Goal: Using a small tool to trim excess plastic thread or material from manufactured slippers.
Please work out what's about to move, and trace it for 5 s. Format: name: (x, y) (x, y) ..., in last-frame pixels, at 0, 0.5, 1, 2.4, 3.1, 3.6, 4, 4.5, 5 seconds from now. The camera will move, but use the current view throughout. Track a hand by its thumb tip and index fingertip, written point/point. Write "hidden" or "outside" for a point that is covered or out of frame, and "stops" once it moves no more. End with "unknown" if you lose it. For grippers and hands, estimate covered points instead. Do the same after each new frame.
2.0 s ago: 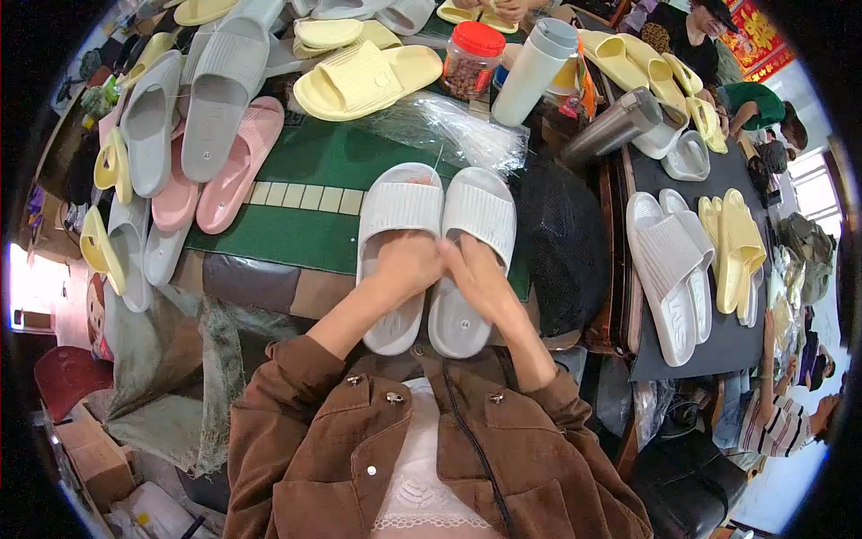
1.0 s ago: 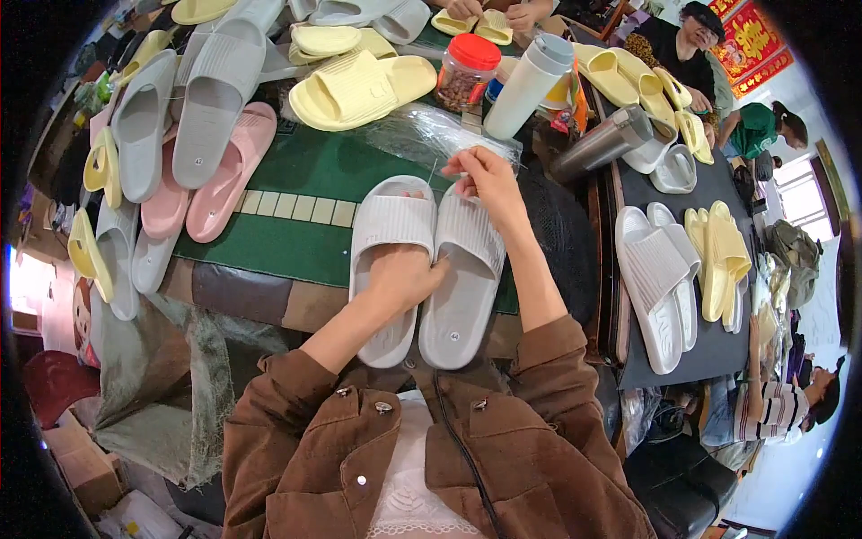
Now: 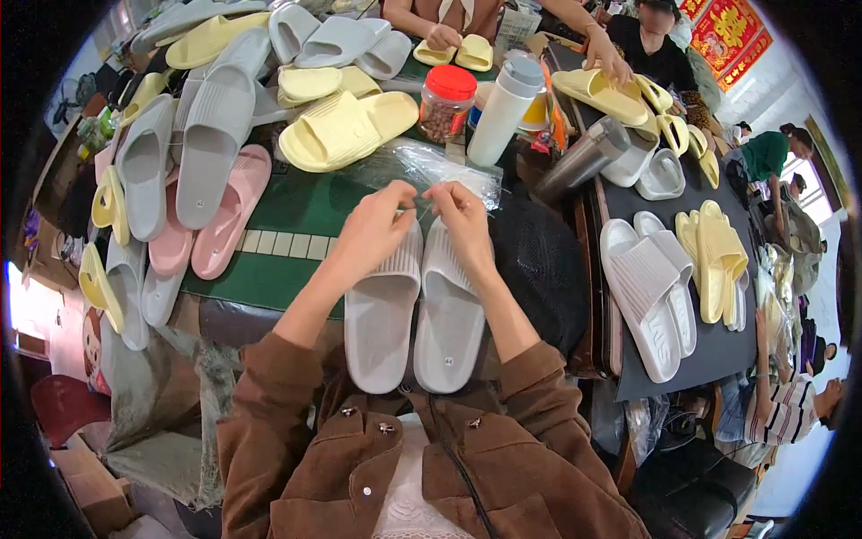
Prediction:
thin clear plastic tie: (420, 205) (439, 206) (429, 198) stops
left hand: (411, 208)/(409, 198) (429, 209)/(432, 209) (413, 194)/(419, 194) (420, 205)/(420, 205) stops
right hand: (435, 188)/(428, 201) (451, 184)/(443, 186) (452, 187)/(446, 177) (436, 196)/(427, 196) (443, 194)/(436, 190) (447, 193)/(443, 192) (437, 197)/(433, 193) (443, 195)/(437, 193) (438, 197)/(430, 196)

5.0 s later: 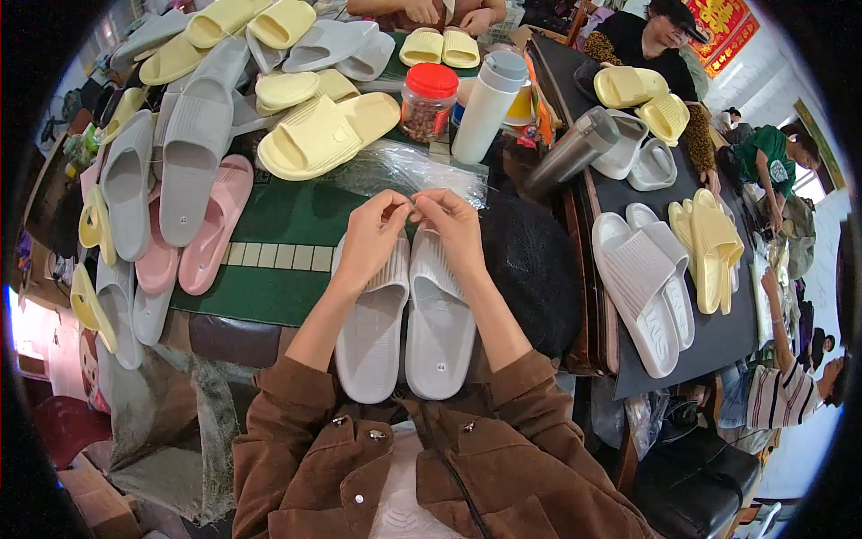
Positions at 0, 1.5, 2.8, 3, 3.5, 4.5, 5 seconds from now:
thin clear plastic tie: (411, 205) (432, 203) (537, 322) (577, 354) hidden hidden hidden
left hand: (406, 207)/(405, 211) (398, 212)/(399, 211) (388, 199)/(396, 194) (390, 200)/(398, 197) (393, 204)/(400, 201) (411, 262)/(414, 243) (416, 288)/(428, 257)
right hand: (421, 199)/(414, 199) (457, 184)/(443, 183) (634, 289)/(625, 278) (670, 310)/(662, 295) (685, 296)/(688, 283) (665, 288)/(673, 270) (667, 286)/(672, 273)

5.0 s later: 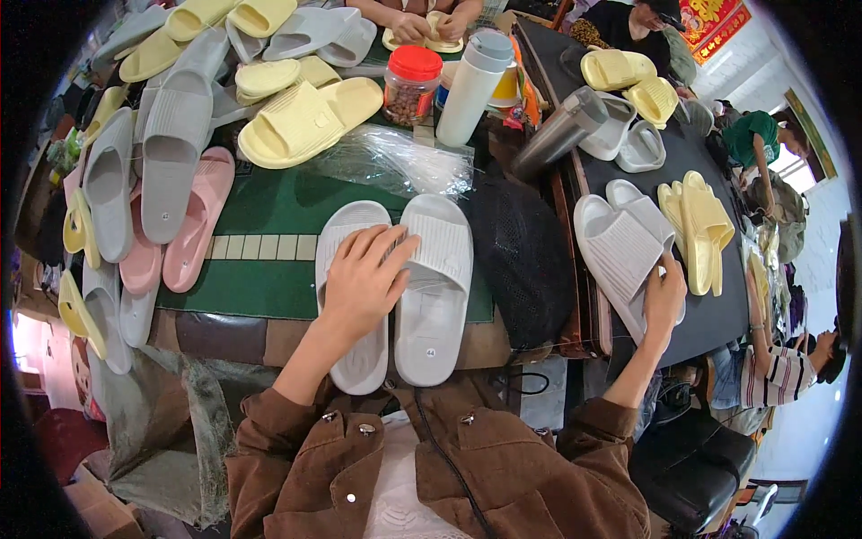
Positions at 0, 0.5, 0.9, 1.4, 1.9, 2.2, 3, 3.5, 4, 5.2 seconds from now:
nested pair of light grey slippers: (629, 253) (624, 251) (622, 255) (619, 257) (622, 258) (645, 267) (643, 266) (644, 273) stops
thin clear plastic tie: hidden hidden hidden hidden hidden hidden (660, 279) (640, 283) (596, 293) (395, 286)
left hand: (403, 274)/(415, 241) (402, 269)/(412, 242) (361, 310)/(379, 286) (384, 323)/(398, 285) (400, 311)/(396, 276) (393, 307)/(389, 272) (392, 308)/(390, 273) (392, 307)/(391, 274) (392, 309)/(390, 277) (379, 307)/(386, 281)
right hand: (657, 267)/(662, 253) (654, 268)/(656, 256) (661, 267)/(664, 263) (653, 264)/(655, 249) (652, 267)/(656, 256) (671, 271)/(676, 267) (674, 288)/(671, 268) (565, 280)/(553, 230) (530, 287)/(496, 291) (419, 281)/(398, 270)

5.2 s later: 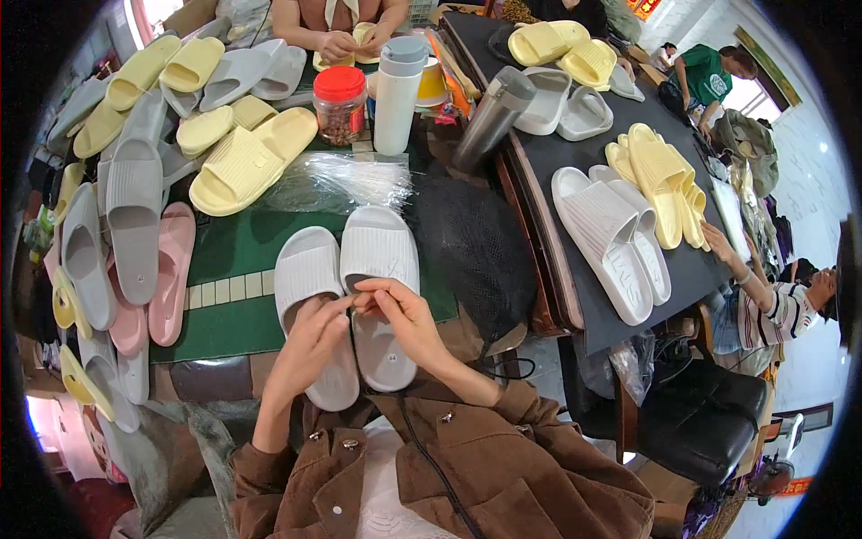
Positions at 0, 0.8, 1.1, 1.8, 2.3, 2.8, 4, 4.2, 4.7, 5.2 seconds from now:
thin clear plastic tie: (357, 302) (355, 304) (359, 315) (358, 337) (368, 332) (370, 313) hidden hidden (373, 218) (342, 200)
left hand: (346, 325)/(348, 299) (219, 297)/(217, 265) (250, 305)/(253, 301) (317, 348)/(322, 340) (322, 347)/(313, 317) (364, 314)/(327, 288) (380, 311)/(350, 299) (371, 302)/(347, 293) (375, 299)/(347, 298) (373, 296)/(345, 289)
right hand: (379, 293)/(358, 286) (379, 295)/(359, 290) (382, 293)/(373, 288) (383, 314)/(369, 309) (399, 336)/(395, 330) (378, 308)/(369, 280) (361, 282)/(358, 274) (358, 292)/(359, 274) (381, 220)/(380, 214) (346, 203)/(346, 188)

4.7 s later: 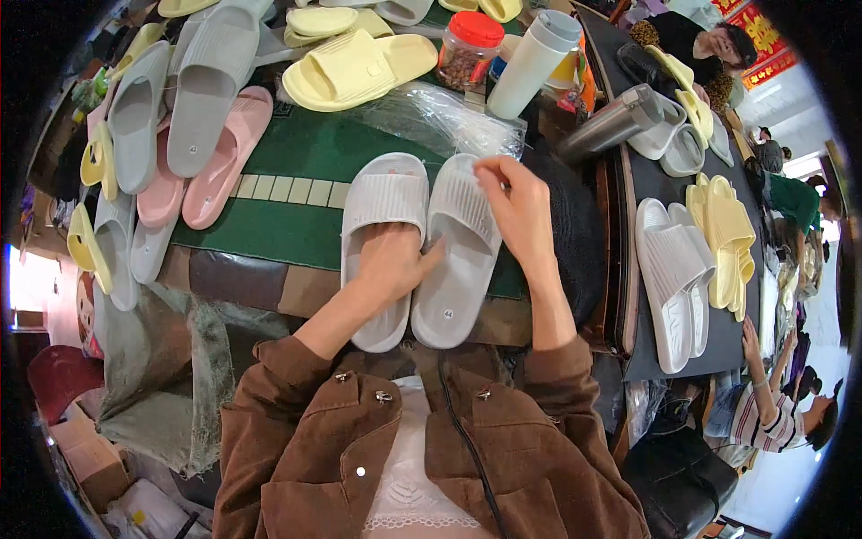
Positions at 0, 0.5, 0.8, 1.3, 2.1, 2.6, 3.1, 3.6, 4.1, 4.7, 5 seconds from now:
thin clear plastic tie: (471, 170) (437, 141) (418, 156) (417, 161) (434, 137) stops
left hand: (440, 251)/(408, 240) (439, 247)/(409, 230) (441, 245)/(411, 229) (429, 261)/(408, 236) (435, 147)/(435, 149) (432, 147)/(430, 149) (428, 146)/(426, 146) stops
right hand: (481, 175)/(479, 169) (440, 146)/(444, 132) (430, 156)/(422, 144) (427, 159)/(420, 154) (447, 145)/(443, 136) (446, 148)/(441, 135) (442, 149)/(443, 133) (440, 150)/(439, 137) (442, 148)/(442, 141) (443, 148)/(445, 139) (440, 150)/(440, 145)

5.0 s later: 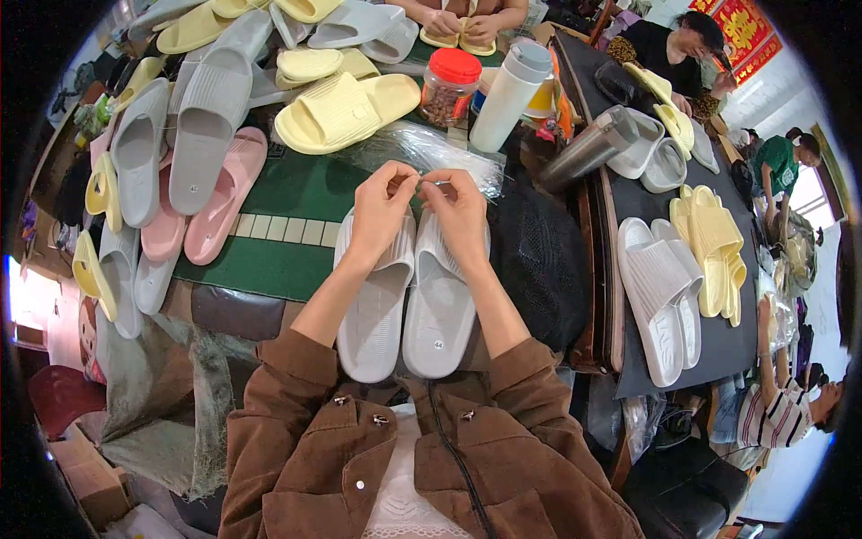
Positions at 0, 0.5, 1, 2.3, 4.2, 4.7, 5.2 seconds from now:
right hand: (426, 187)/(426, 182) (427, 187)/(425, 178) (423, 189)/(423, 181) (426, 188)/(428, 183) (432, 189)/(432, 185) (429, 184)/(432, 162) (451, 174)/(449, 165)

